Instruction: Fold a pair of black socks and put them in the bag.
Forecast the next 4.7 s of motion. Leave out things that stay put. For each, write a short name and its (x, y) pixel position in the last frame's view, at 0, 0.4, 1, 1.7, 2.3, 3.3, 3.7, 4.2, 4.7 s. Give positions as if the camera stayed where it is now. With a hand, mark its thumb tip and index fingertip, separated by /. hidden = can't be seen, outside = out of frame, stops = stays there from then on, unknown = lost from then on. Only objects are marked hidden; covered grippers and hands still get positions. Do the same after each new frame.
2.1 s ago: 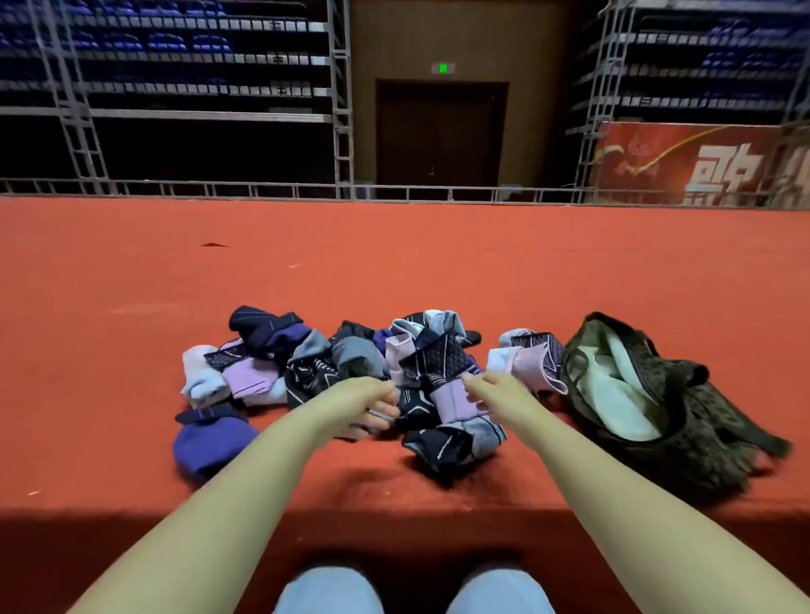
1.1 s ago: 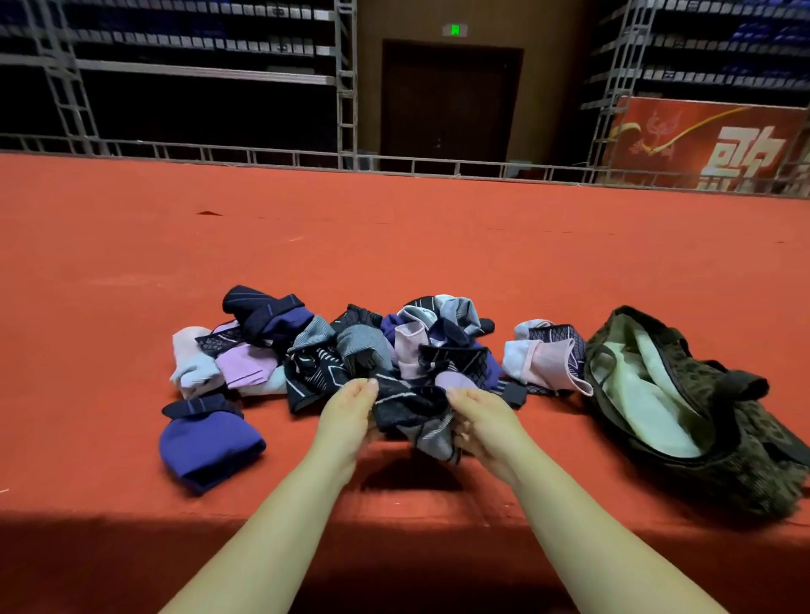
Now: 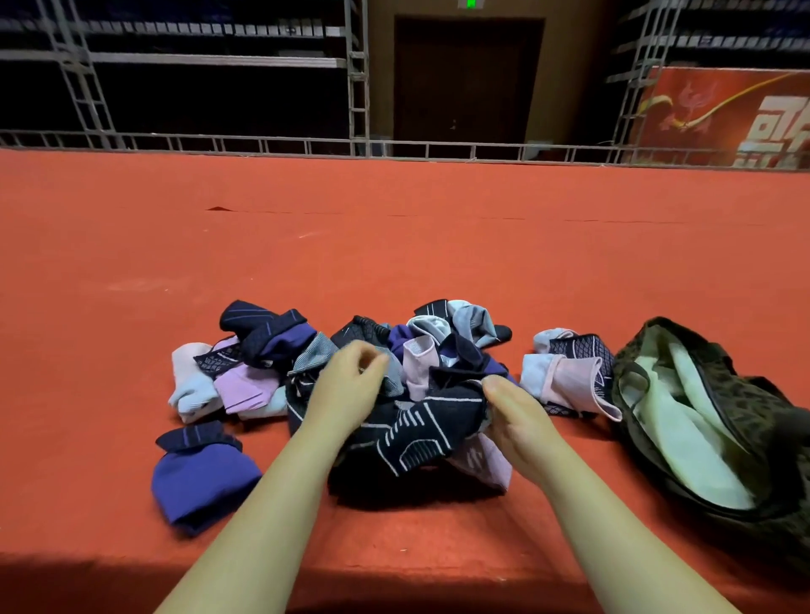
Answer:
black socks with white lines: (415, 433) (427, 445) (447, 438) (457, 476) (447, 456) (469, 457) (446, 454) (444, 454) (479, 439)
left hand: (382, 351)/(383, 360) (441, 376)/(455, 403) (430, 396)/(417, 402) (439, 413)/(439, 395) (398, 373)/(408, 393) (382, 367)/(384, 358) (397, 362)/(403, 380) (455, 359)/(464, 364) (454, 377)/(444, 371)
right hand: (477, 375)/(457, 389) (471, 367)/(444, 405) (481, 365)/(421, 389) (450, 361)/(414, 400) (424, 397)/(425, 422) (468, 386)/(453, 396) (455, 389)/(450, 405) (460, 380)/(477, 381) (502, 366)/(500, 368)

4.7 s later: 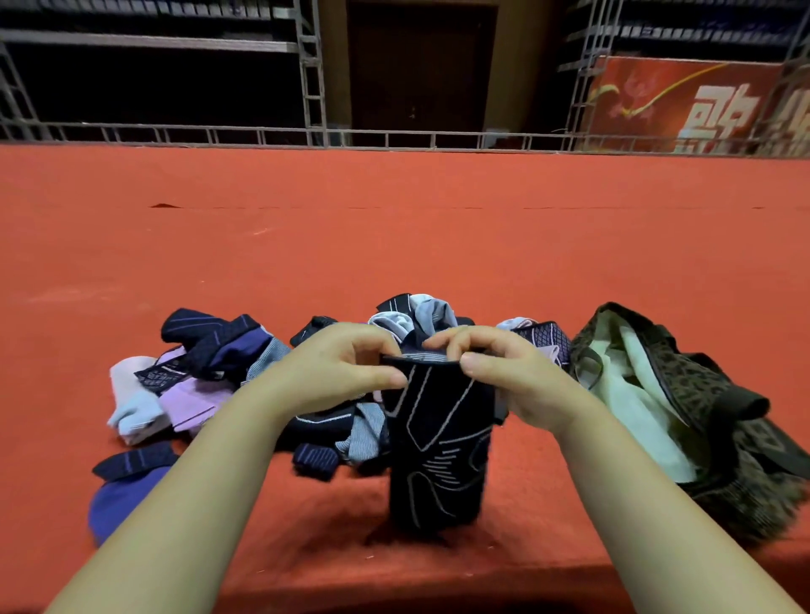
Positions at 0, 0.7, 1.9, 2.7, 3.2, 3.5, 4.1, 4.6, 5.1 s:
black socks with white lines: (437, 446) (607, 345) (575, 480) (592, 495) (579, 497) (627, 406) (719, 354) (704, 353) (699, 359)
olive leopard-print bag: (683, 415) (683, 415) (683, 415) (683, 415) (683, 415) (683, 415) (700, 411) (682, 411) (689, 407)
left hand: (410, 382)/(400, 377) (528, 312)/(515, 312) (522, 481)/(530, 485) (520, 470)/(501, 485) (539, 474)/(527, 472) (574, 392)/(579, 390) (674, 368)/(666, 373) (656, 352)/(624, 370) (656, 370)/(647, 384)
right hand: (456, 369)/(456, 369) (577, 309)/(587, 317) (563, 533)/(560, 506) (565, 486)/(572, 461) (550, 479)/(574, 493) (590, 387)/(586, 387) (706, 352)/(726, 364) (670, 357)/(678, 373) (659, 368)/(678, 382)

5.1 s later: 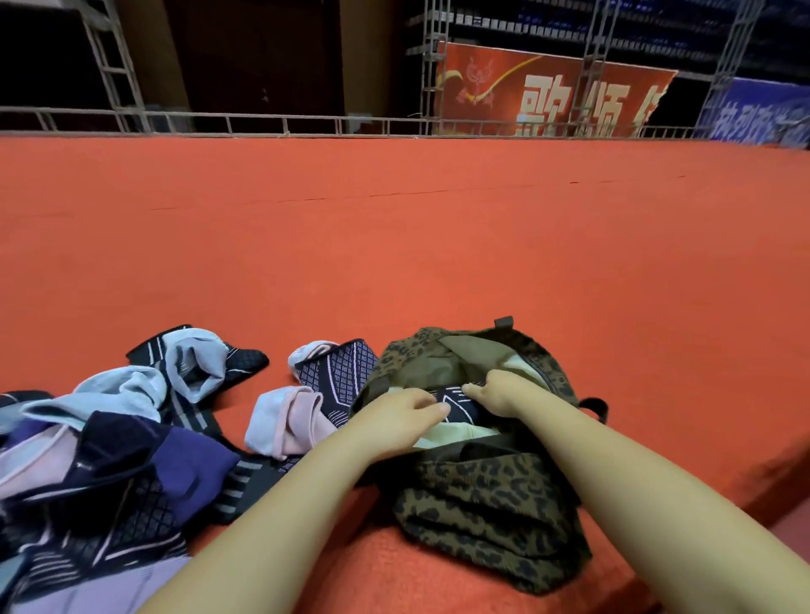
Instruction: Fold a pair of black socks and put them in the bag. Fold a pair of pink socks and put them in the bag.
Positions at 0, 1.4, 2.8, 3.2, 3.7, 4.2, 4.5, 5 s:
pink socks: (289, 423) (258, 476) (212, 528) (215, 545) (99, 590) (264, 493) (276, 349) outside
left hand: (443, 401)/(441, 416) (209, 437)/(199, 464) (103, 414)/(105, 388) (27, 431)/(28, 369) outside/(10, 345) (167, 383)/(153, 330) (209, 292)/(208, 284) (264, 591)/outside
right hand: (465, 382)/(490, 390) (243, 431)/(237, 445) (149, 489)/(181, 498) (188, 459)/(198, 486) (107, 445)/(144, 440) (218, 353)/(260, 331) (270, 314)/(276, 309) (329, 580)/(343, 593)

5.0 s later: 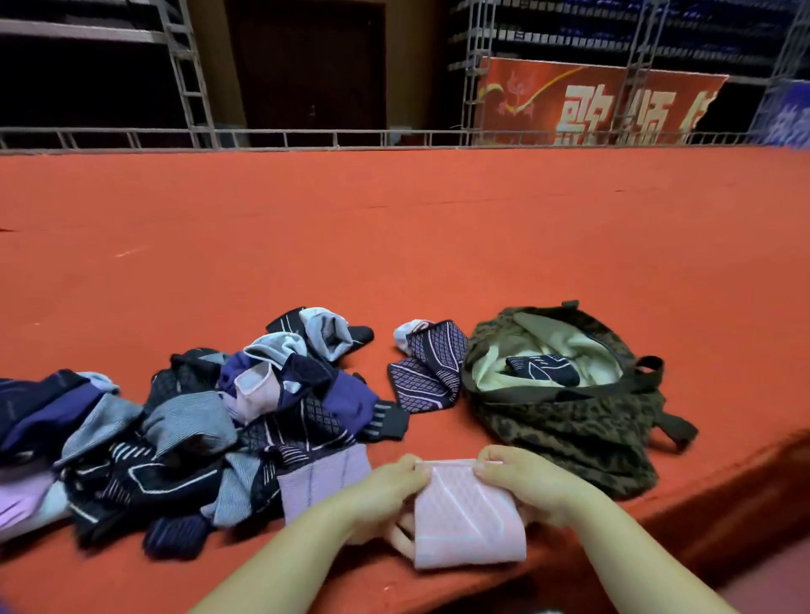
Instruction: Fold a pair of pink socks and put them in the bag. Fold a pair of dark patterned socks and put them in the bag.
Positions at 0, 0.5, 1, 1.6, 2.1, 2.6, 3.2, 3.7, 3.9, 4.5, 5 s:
pink socks: (466, 513) (462, 514) (460, 514) (466, 497) (457, 508) (541, 381) (519, 337) (531, 359) (531, 354) (538, 351) (538, 351)
left hand: (431, 468)/(437, 484) (432, 508)/(411, 450) (427, 513)/(426, 461) (442, 506)/(422, 531) (448, 484)/(422, 494) (520, 359)/(515, 349) (503, 345)/(495, 332) (513, 360)/(509, 356) (515, 355)/(511, 343) (439, 390)/(448, 395) (384, 405)/(397, 407)
right hand: (469, 469)/(483, 476) (457, 471)/(475, 464) (495, 570)/(482, 538) (492, 477)/(495, 472) (474, 470)/(495, 479) (552, 361)/(553, 354) (533, 327)/(534, 333) (544, 340)/(555, 343) (549, 338)/(555, 338) (472, 359)/(471, 343) (418, 363)/(446, 350)

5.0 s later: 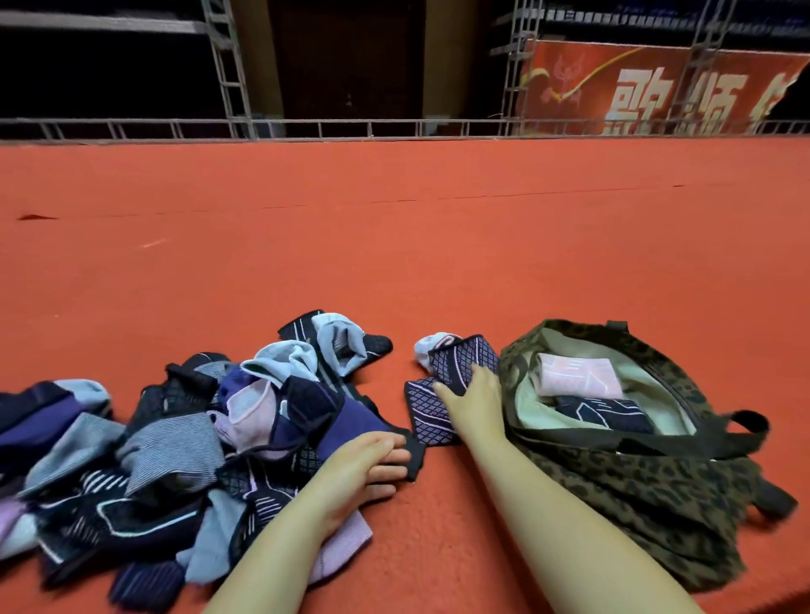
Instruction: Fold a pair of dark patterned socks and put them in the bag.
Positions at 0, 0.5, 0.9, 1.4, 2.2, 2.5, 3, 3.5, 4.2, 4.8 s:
dark diamond-patterned socks: (452, 386) (436, 374) (450, 448) (456, 411) (437, 549) (439, 532) (441, 539) (468, 590) (472, 569) (543, 457)
left hand: (392, 438)/(408, 440) (372, 407)/(388, 402) (402, 344)/(395, 346) (426, 352)/(444, 369) (399, 498)/(393, 474) (420, 538)/(417, 500) (421, 539)/(424, 513) (448, 599)/(445, 571) (448, 529)/(406, 526) (506, 418)/(498, 408)
right hand: (436, 384)/(470, 368) (475, 360)/(465, 387) (475, 353)/(457, 363) (491, 339)/(495, 359) (466, 514)/(474, 467) (455, 485)/(470, 445) (482, 585)/(472, 557) (509, 531)/(512, 531) (487, 543)/(524, 558) (581, 434)/(602, 420)

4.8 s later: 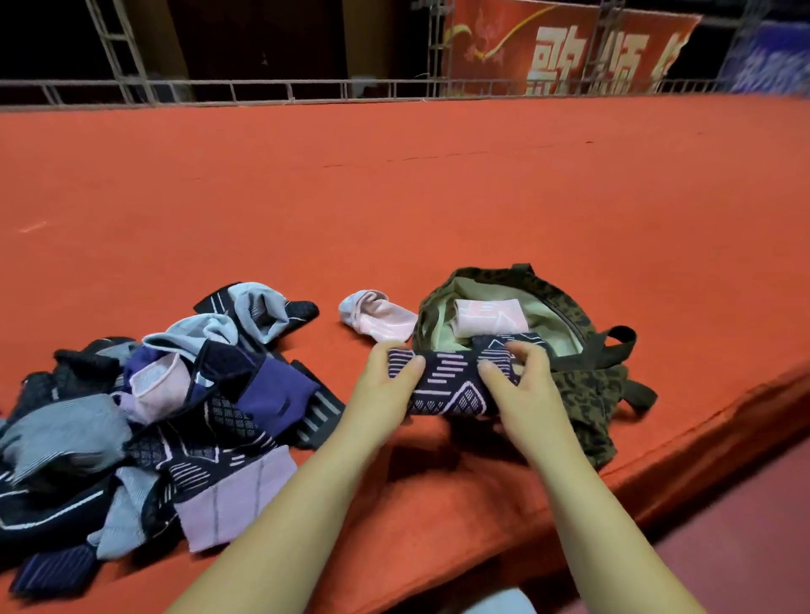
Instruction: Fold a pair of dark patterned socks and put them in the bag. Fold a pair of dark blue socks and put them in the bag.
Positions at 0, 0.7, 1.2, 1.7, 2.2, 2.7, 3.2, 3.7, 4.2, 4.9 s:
dark diamond-patterned socks: (449, 382) (503, 335) (493, 340) stops
dark blue socks: (257, 386) (257, 386) (257, 386) (257, 386) (225, 373) (224, 337) (246, 395) (274, 427) (290, 473) (294, 446)
left hand: (417, 355)/(412, 347) (490, 334)/(487, 342) (424, 355)/(432, 349) (228, 387)/(239, 384) (183, 410)/(187, 450) (185, 334)/(169, 283) (196, 296)/(185, 347) (186, 328)/(206, 353) (282, 443)/(256, 437) (207, 374)/(202, 406)
right hand: (481, 358)/(500, 345) (526, 324)/(537, 322) (489, 307)/(499, 300) (285, 390)/(292, 393) (208, 387)/(234, 393) (227, 256)/(230, 279) (226, 384)/(234, 361) (268, 424)/(298, 416) (260, 412)/(280, 415) (295, 392)/(318, 412)

